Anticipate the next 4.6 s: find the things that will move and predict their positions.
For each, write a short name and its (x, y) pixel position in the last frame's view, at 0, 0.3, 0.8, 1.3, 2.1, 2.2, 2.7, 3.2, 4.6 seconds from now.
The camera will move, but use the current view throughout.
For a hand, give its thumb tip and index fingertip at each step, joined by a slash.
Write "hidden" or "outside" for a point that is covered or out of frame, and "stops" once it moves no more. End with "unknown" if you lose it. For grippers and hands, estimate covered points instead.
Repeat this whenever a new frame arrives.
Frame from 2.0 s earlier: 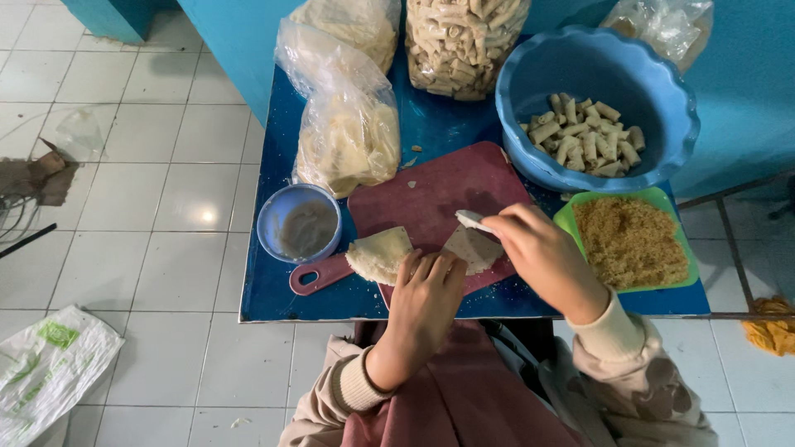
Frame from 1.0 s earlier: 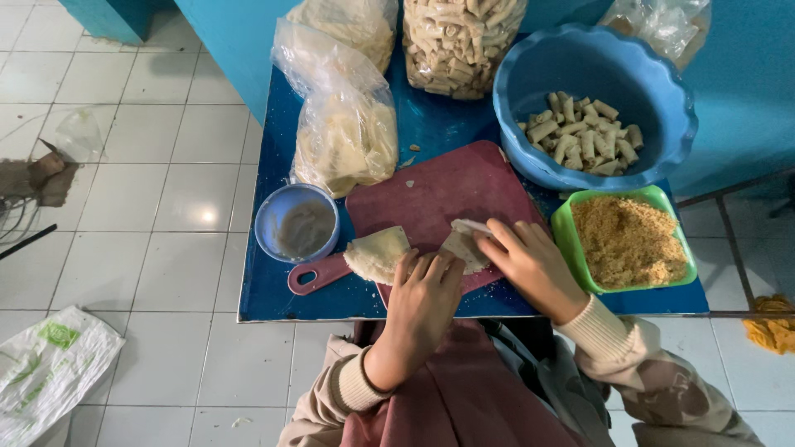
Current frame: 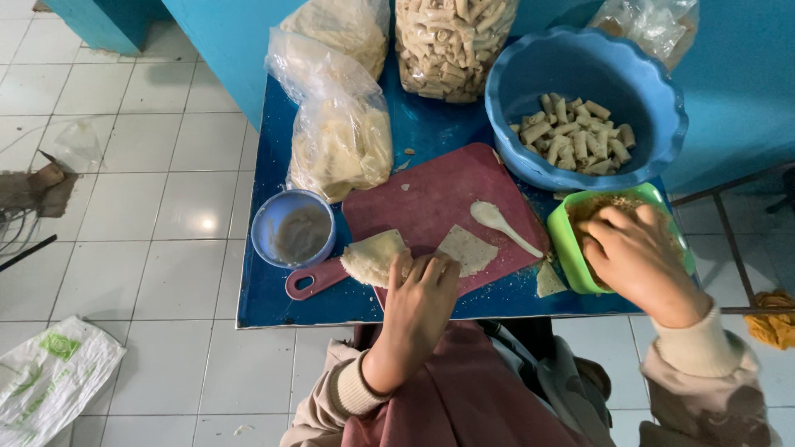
small pastry wrapper: (468, 250) (468, 250) (464, 252) (449, 250) (464, 252) (466, 251) (459, 247) (456, 253) (457, 240)
left hand: (449, 287)/(453, 264) (449, 286)/(455, 263) (437, 269)/(426, 259) (431, 269)/(417, 258) (453, 263)/(445, 252) (461, 264)/(453, 249) (456, 266)/(451, 253) (455, 280)/(450, 260) (443, 269)/(453, 248)
right hand: (588, 243)/(583, 229) (587, 253)/(586, 238) (599, 236)/(601, 235) (456, 260)/(454, 251) (485, 253)/(488, 242) (484, 252)/(488, 244) (469, 263)/(471, 244) (469, 286)/(464, 260) (470, 264)/(467, 247)

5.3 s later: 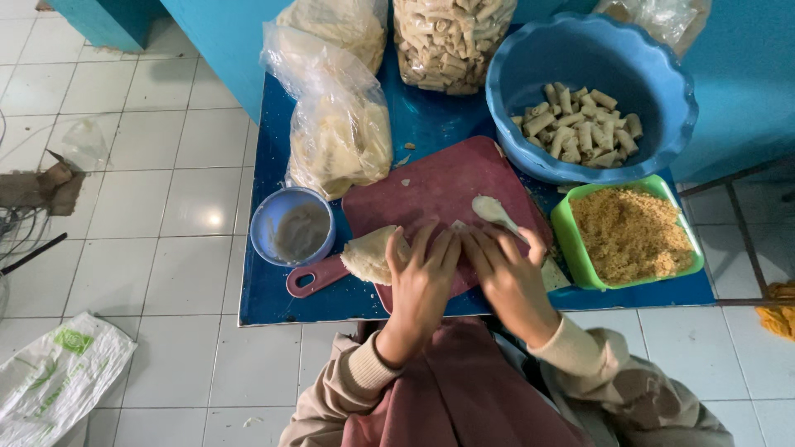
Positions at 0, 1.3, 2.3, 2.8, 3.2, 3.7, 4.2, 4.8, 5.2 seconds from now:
white plastic spoon: (501, 217) (501, 217) (501, 217) (483, 216) (472, 226) (505, 209) (508, 215) stops
left hand: (447, 260)/(453, 231) (395, 239)/(391, 232) (457, 236)/(455, 221) (454, 276)/(462, 251) (456, 275)/(460, 254) (458, 275)/(464, 250) (445, 278)/(458, 247) (441, 259)/(432, 245) (443, 256)/(438, 241)
right hand: (476, 260)/(465, 232) (463, 233)/(463, 222) (509, 213)/(522, 206) (510, 238)/(484, 215) (492, 251)/(473, 228) (514, 231)/(502, 212) (517, 242)/(514, 231) (592, 244)/(593, 236) (603, 235)/(604, 232)

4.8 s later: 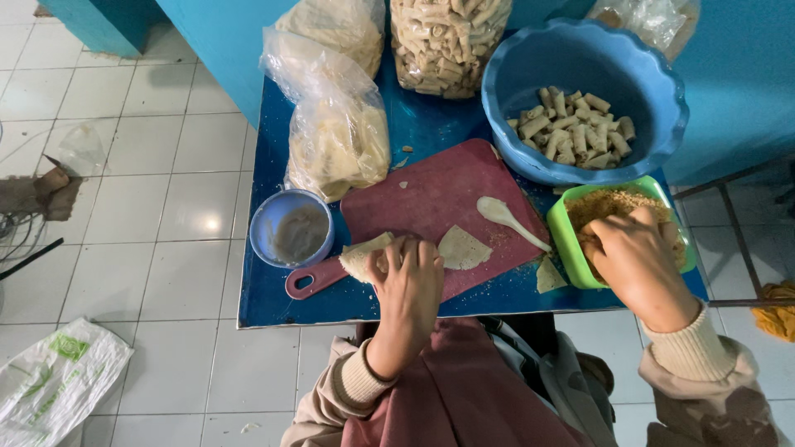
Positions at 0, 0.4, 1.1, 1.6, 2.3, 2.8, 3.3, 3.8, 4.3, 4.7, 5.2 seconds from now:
left hand: (439, 261)/(429, 247) (441, 258)/(436, 244) (453, 271)/(435, 243) (446, 268)/(436, 248) (451, 269)/(452, 254) (454, 274)/(448, 253) (449, 260)/(447, 248) (450, 253)/(444, 250) (451, 256)/(447, 250) (452, 253)/(449, 249) (454, 248)/(450, 228)
right hand: (588, 245)/(589, 238) (599, 236)/(599, 234) (461, 263)/(455, 248) (466, 254)/(468, 244) (477, 259)/(480, 245) (475, 273)/(461, 254) (467, 276)/(457, 254) (473, 272)/(469, 261) (465, 255)/(467, 248) (465, 253)/(468, 246) (465, 265)/(462, 250)

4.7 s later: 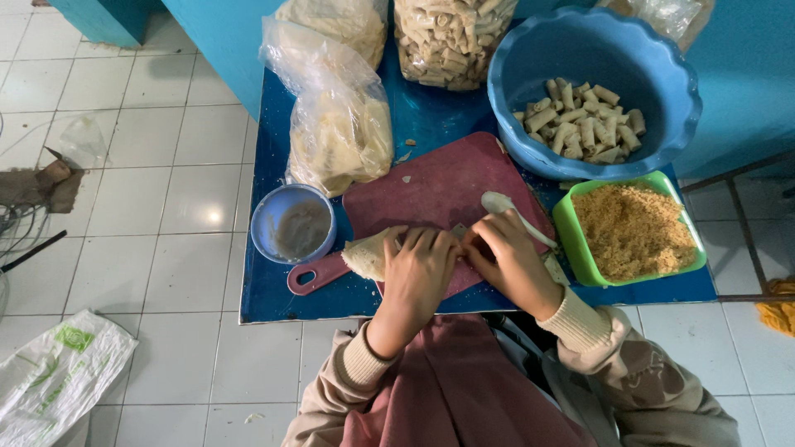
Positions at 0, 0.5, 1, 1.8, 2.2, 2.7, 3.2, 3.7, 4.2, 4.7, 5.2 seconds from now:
white plastic spoon: (508, 209) (508, 209) (508, 209) (508, 209) (508, 209) (508, 209) (508, 209) (508, 209) (498, 213) (469, 213) (501, 190)
small pastry wrapper: (458, 235) (461, 234) (461, 234) (457, 233) (455, 232) (588, 113) hidden hidden hidden hidden hidden
small pastry wrapper: hidden hidden hidden hidden hidden hidden hidden (341, 192) (459, 227) stops
left hand: (456, 248)/(452, 243) (457, 243)/(453, 223) (451, 254)/(452, 237) (446, 261)/(453, 227) (389, 255)/(401, 217) (411, 266)/(394, 244) (376, 249)/(369, 246) (354, 207)/(345, 204) (452, 244)/(449, 230) (450, 260)/(453, 241) (451, 260)/(454, 240)
right hand: (468, 248)/(471, 241) (469, 260)/(465, 245) (470, 258)/(464, 241) (478, 267)/(467, 242) (467, 244)/(461, 220) (567, 153)/(584, 102) (427, 291)/(402, 268) (435, 279)/(414, 262) (511, 226)/(505, 199) (475, 232)/(468, 216) (509, 214)/(502, 199)

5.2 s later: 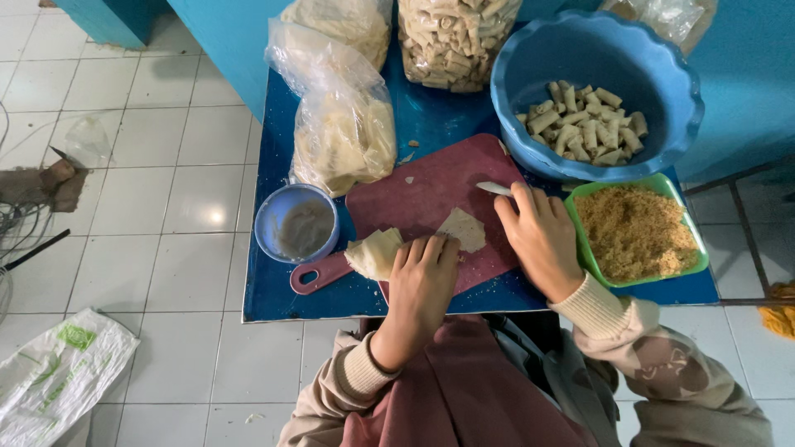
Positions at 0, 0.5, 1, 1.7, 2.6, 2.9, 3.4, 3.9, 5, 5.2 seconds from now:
left hand: (453, 261)/(456, 241) (450, 261)/(453, 242) (444, 265)/(448, 240) (432, 248)/(418, 234) (437, 245)/(426, 235) (454, 239)/(445, 232) (455, 245)/(451, 230) (462, 239)/(455, 231) (455, 244)/(450, 231) (457, 231)/(450, 227)
right hand: (511, 216)/(504, 201) (566, 227)/(561, 213) (598, 248)/(597, 230) (608, 229)/(613, 228) (460, 242)/(457, 231) (474, 232)/(477, 220) (480, 230)/(490, 222) (477, 232)/(475, 222) (469, 237)/(465, 225) (468, 233)/(467, 224)

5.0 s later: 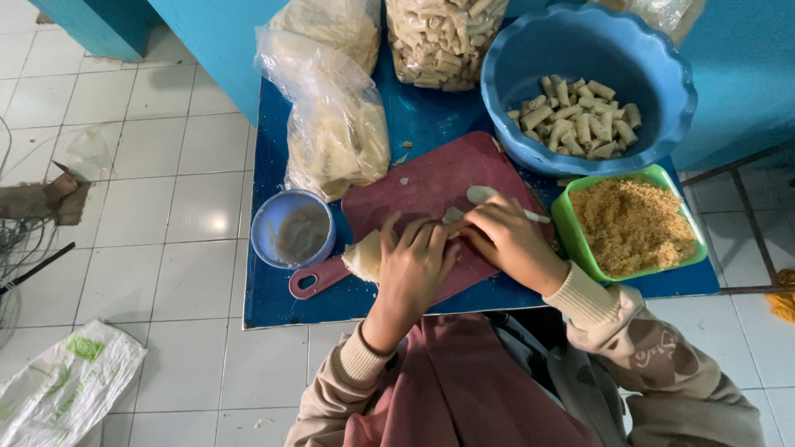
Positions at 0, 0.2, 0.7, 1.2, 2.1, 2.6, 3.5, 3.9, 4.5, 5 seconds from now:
small pastry wrapper: (453, 222) (455, 219) (455, 220) (457, 223) (455, 221) (467, 219) (492, 214) (526, 193) (551, 149) (582, 96)
left hand: (454, 243)/(448, 230) (455, 230)/(448, 226) (445, 232)/(449, 220) (452, 238)/(451, 231) (447, 239)/(444, 206) (439, 242)/(442, 216) (406, 275)/(396, 250) (397, 263)/(391, 253) (394, 254)/(389, 254) (378, 236)/(371, 238)
right hand: (468, 236)/(463, 223) (466, 232)/(465, 222) (472, 241)/(459, 227) (468, 243)/(465, 226) (470, 240)/(459, 219) (472, 237)/(460, 218) (506, 210)/(496, 200) (547, 174)/(548, 168) (530, 196)/(527, 194) (583, 138)/(579, 105)

